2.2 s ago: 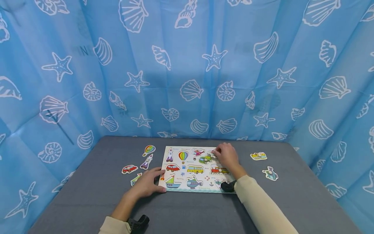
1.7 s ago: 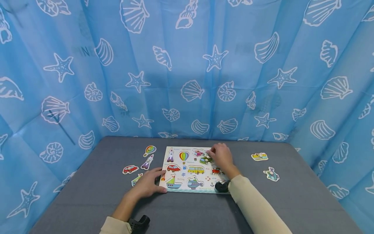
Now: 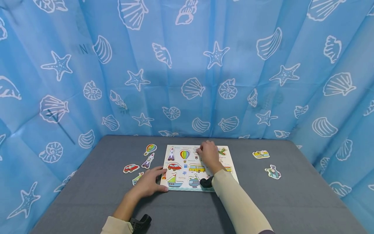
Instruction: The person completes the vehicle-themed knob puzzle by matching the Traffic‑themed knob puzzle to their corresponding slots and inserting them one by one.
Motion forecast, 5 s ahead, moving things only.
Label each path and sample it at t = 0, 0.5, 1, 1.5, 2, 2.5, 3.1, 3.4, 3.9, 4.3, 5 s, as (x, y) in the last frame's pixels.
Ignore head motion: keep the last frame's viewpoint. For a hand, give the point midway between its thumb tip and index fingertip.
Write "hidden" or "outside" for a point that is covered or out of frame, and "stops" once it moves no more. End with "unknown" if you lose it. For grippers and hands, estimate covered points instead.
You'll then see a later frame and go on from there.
yellow bus puzzle piece: (261, 154) (261, 154) (261, 154) (261, 154) (261, 154) (261, 154) (261, 154) (260, 155) (260, 157) (257, 158) (247, 159)
right hand: (203, 151) (202, 150) (205, 150) (223, 151) (238, 151) (253, 151) (262, 155) (266, 155) (266, 156) (263, 156) (252, 158)

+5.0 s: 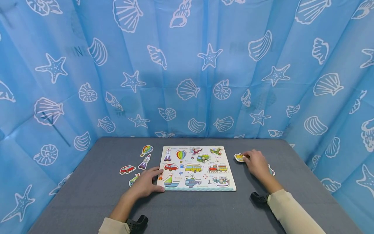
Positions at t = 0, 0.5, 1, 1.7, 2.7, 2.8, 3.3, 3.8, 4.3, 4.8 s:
yellow bus puzzle piece: (241, 157) (233, 158) (227, 160) (220, 163) (203, 168) (201, 168) (197, 170) (195, 171) (193, 171) (192, 168)
right hand: (247, 157) (238, 158) (232, 160) (223, 163) (206, 167) (204, 168) (200, 169) (198, 169) stops

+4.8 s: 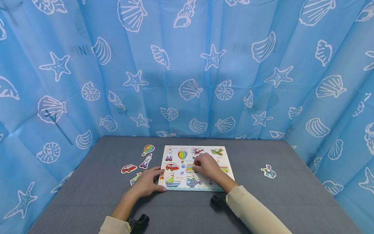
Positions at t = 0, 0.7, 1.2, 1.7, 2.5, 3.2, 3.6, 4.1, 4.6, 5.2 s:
right hand: (197, 167) (197, 168) (197, 169) (204, 171) (237, 176) (264, 172) (272, 172) (272, 172) (272, 172) (265, 170)

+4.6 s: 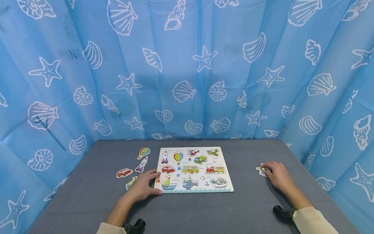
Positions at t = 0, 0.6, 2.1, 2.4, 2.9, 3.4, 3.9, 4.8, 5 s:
blue submarine puzzle piece: (263, 171) (256, 171) (227, 165) (222, 166) (213, 170) (206, 174) (199, 177) (189, 183) (188, 183)
right hand: (267, 170) (260, 169) (232, 163) (228, 165) (219, 169) (211, 173) (203, 176) (192, 182) (192, 182)

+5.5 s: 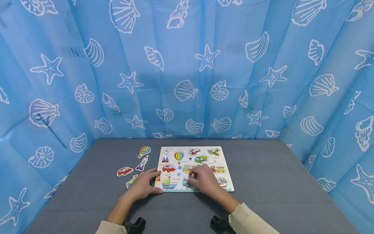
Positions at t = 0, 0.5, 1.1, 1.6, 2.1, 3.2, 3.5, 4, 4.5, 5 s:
left hand: (166, 182) (166, 182) (166, 182) (166, 182) (166, 182) (159, 172) (155, 165) (149, 160) stops
right hand: (192, 179) (202, 167) (225, 163) (228, 168) (229, 171) stops

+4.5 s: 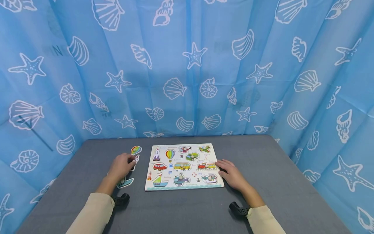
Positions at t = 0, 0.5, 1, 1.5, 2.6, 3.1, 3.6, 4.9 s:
white and purple rocket puzzle piece: (135, 161) (134, 161) (143, 153) (154, 148) (156, 152) stops
left hand: (139, 161) (139, 162) (146, 152) (156, 148) (161, 153) (161, 155) (160, 155) (145, 151)

